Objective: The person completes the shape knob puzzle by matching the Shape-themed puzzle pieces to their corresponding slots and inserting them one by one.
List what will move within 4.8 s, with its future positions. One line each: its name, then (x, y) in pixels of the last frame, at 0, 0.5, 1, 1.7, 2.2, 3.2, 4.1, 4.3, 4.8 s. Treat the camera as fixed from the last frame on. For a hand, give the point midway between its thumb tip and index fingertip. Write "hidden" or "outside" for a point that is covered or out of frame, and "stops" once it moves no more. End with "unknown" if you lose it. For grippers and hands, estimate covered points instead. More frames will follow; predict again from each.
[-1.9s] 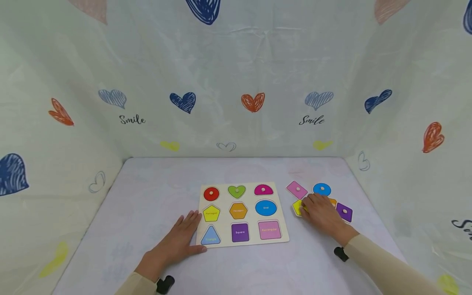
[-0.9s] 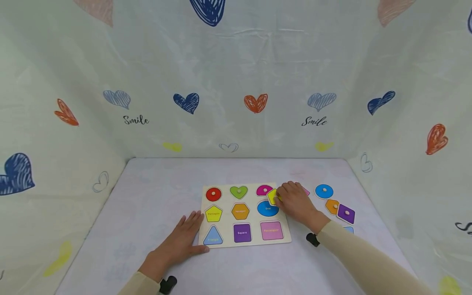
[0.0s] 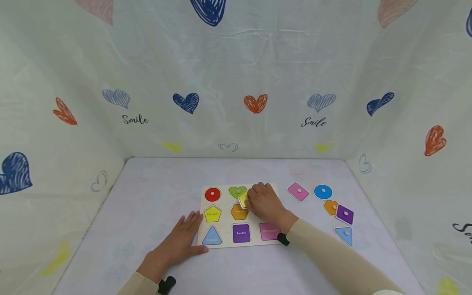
yellow pentagon puzzle piece: (246, 201) (230, 206) (219, 211) (212, 213) stops
right hand: (247, 201) (229, 206) (217, 209) (209, 212) (208, 212) (209, 212) (222, 207) (228, 205) (253, 200)

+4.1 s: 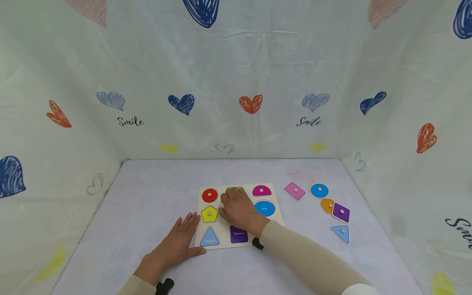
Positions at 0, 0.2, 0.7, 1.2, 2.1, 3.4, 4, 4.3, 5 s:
orange hexagon puzzle piece: (328, 206) (328, 206) (328, 206) (328, 206) (328, 205) (311, 206) (293, 204) (285, 203) (261, 202)
right hand: (219, 207) (225, 206) (249, 200) (283, 199) (331, 207) (315, 209) (294, 206) (286, 205) (262, 203)

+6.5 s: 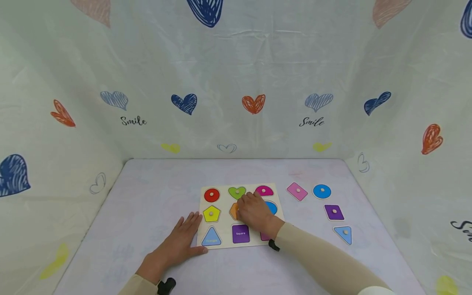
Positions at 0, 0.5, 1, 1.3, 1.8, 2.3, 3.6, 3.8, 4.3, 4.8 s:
right hand: (238, 212) (237, 213) (237, 213) (237, 212) (238, 212) (246, 205) (312, 188) (321, 190) stops

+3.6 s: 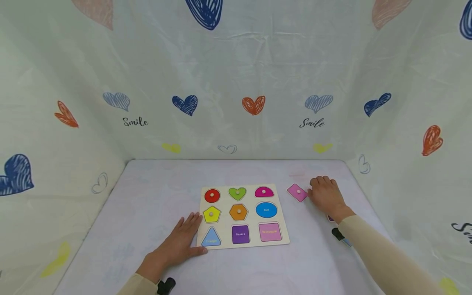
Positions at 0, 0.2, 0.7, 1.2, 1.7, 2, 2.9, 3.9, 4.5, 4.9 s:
blue oval puzzle piece: (321, 192) (321, 192) (322, 192) (323, 193) (323, 194) (323, 193) (314, 191) (294, 193) (284, 199) (276, 205)
right hand: (312, 189) (321, 191) (324, 192) (324, 193) (326, 194) (329, 193) (321, 195) (297, 194) (286, 200) (279, 205)

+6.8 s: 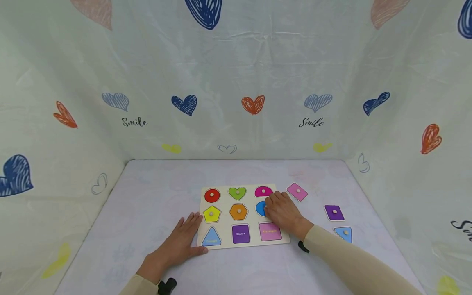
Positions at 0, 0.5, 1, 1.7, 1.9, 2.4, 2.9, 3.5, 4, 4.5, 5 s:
light blue triangle puzzle piece: (344, 234) (344, 234) (344, 234) (344, 234) (344, 234) (344, 233) (344, 233) (344, 234) (340, 236) (337, 235) (318, 228)
right hand: (267, 209) (266, 210) (266, 209) (277, 209) (286, 210) (320, 222) (347, 234) (348, 235) (341, 236) (339, 235) (322, 228)

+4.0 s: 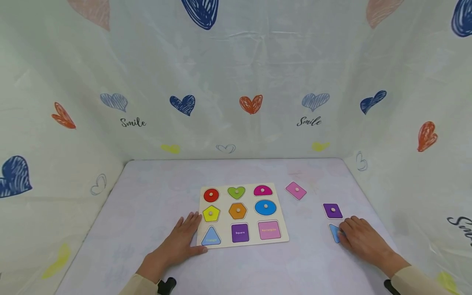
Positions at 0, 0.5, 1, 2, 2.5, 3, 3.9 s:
light blue triangle puzzle piece: (338, 234) (335, 233) (316, 225) (271, 212) (248, 215) (232, 223) (210, 237)
right hand: (339, 234) (337, 233) (320, 226) (274, 212) (249, 217) (230, 223) (209, 236)

